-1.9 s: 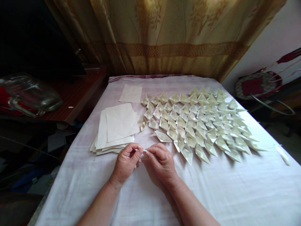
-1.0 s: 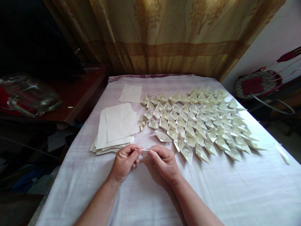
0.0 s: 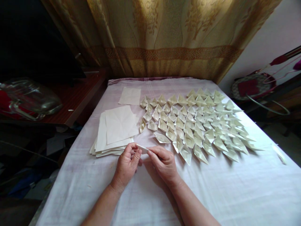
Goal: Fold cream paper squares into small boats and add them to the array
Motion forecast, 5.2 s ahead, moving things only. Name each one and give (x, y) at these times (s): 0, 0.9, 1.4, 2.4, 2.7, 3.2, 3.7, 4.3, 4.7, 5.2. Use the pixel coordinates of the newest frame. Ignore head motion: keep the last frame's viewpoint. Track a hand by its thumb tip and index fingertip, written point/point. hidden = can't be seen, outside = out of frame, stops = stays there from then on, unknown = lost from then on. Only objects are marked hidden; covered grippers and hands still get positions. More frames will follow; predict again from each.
left hand: (142, 150)/(140, 149) (142, 152)/(145, 144) (140, 155)/(145, 144) (138, 156)/(144, 152) (138, 156)/(145, 152) (136, 167)/(147, 155) (136, 167)/(147, 155) (135, 168)/(147, 158) (134, 168)/(146, 159) (135, 171)/(144, 160)
right hand: (149, 151)/(145, 152) (147, 153)/(142, 148) (149, 154)/(142, 149) (150, 155)/(145, 151) (151, 155)/(145, 152) (150, 155)/(145, 152) (149, 155)/(145, 151) (152, 160)/(147, 155) (150, 162)/(145, 158) (149, 164)/(144, 159)

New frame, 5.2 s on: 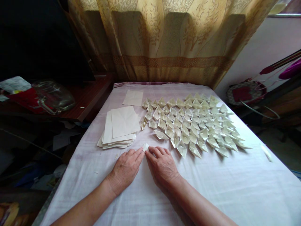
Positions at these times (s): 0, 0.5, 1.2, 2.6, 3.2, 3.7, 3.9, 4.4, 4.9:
small cream paper boat: (146, 148) (145, 147) (148, 150) (155, 153) (153, 153) (152, 150) (152, 150) (152, 151) (153, 155)
left hand: (136, 162)/(145, 154) (143, 148)/(143, 146) (145, 148)/(148, 145) (153, 153)/(153, 156) (152, 150)/(151, 156) (156, 153)/(150, 157) (156, 153)/(151, 156) (155, 157)/(153, 156) (153, 152)/(153, 157)
right hand: (149, 157)/(145, 152) (150, 158)/(144, 151) (154, 157)/(148, 152) (159, 150)/(157, 155) (157, 152)/(155, 156) (157, 151)/(154, 153) (157, 152)/(154, 154) (156, 152)/(155, 155) (154, 153)/(154, 156)

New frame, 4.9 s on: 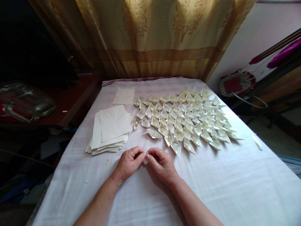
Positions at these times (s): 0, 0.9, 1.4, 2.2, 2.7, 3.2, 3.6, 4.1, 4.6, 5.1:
left hand: (146, 154)/(146, 159) (143, 151)/(143, 155) (135, 150)/(136, 154) (143, 159)/(145, 159) (142, 154)/(141, 155) (143, 153)/(142, 156) (142, 153)/(142, 153) (139, 153)/(140, 152) (139, 155)/(139, 157) (139, 156)/(139, 157)
right hand: (147, 155)/(147, 158) (151, 150)/(149, 152) (155, 149)/(154, 152) (153, 150)/(151, 152) (154, 150)/(151, 152) (148, 154)/(146, 154) (146, 154)/(147, 154) (147, 155)/(147, 154) (146, 155)/(146, 155) (148, 153)/(147, 156)

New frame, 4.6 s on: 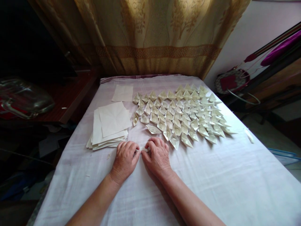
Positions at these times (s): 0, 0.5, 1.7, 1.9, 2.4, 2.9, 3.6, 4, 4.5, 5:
small cream paper boat: (141, 151) (143, 150) (138, 152) (139, 152) (141, 152) (140, 153) (141, 159) stops
left hand: (139, 149)/(139, 151) (139, 150)/(139, 151) (136, 160)/(142, 153) (136, 160)/(142, 153) (136, 160)/(141, 154) (136, 154)/(137, 148) (135, 156)/(139, 156) (138, 158)/(141, 156) (141, 160)/(143, 159) (138, 162)/(143, 161)
right hand: (145, 150)/(146, 149) (148, 148)/(147, 150) (144, 146)/(146, 149) (145, 145)/(147, 149) (151, 148)/(149, 149) (150, 152)/(148, 143) (147, 155)/(145, 155) (148, 155)/(145, 158) (148, 153)/(147, 156) (149, 152)/(148, 156)

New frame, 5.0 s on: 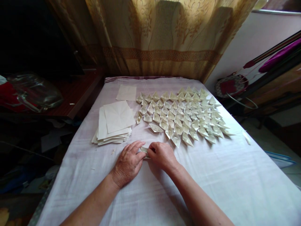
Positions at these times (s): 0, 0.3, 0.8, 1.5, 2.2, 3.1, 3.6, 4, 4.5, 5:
small cream paper boat: (144, 152) (145, 152) (146, 153) (223, 137) (227, 142) (229, 139) stops
cream paper square: (119, 116) (119, 116) (119, 116) (119, 116) (119, 116) (119, 116) (119, 114) (116, 113) (128, 122) (142, 145)
left hand: (140, 158)/(145, 157) (139, 157)/(145, 156) (139, 153)/(144, 150) (139, 150)/(143, 139) (140, 151)/(144, 144) (140, 151)/(144, 146) (132, 128)/(126, 116) (121, 118)/(123, 119) (129, 140)/(132, 137) (138, 166)/(145, 158)
right hand: (151, 150)/(150, 153) (149, 148)/(148, 148) (152, 159)/(151, 159) (222, 135)/(220, 133) (233, 145)/(229, 141) (220, 136)/(218, 130) (189, 137)/(183, 134) (187, 138)/(182, 135) (176, 145)/(172, 139) (156, 159)/(150, 159)

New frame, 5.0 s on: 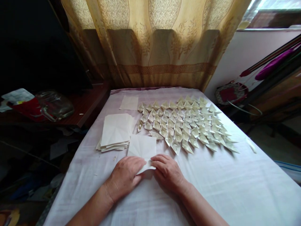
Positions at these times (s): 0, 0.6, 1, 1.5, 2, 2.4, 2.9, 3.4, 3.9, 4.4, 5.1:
cream paper square: (142, 151) (145, 162) (144, 164) (145, 160) stops
left hand: (138, 173)/(145, 165) (133, 167)/(131, 177) (133, 165)/(131, 174) (138, 166)/(138, 166) (135, 167)/(134, 166) (137, 164)/(140, 153) (154, 181)/(153, 163) (154, 181)/(153, 162) stops
right hand: (156, 167)/(151, 166) (160, 162)/(160, 168) (159, 161)/(158, 165) (159, 165)/(156, 162) (160, 163)/(161, 170) (160, 163)/(161, 170) (161, 163)/(160, 169) (161, 162)/(160, 157) (160, 162)/(159, 160) (158, 163)/(159, 167) (155, 169)/(157, 165)

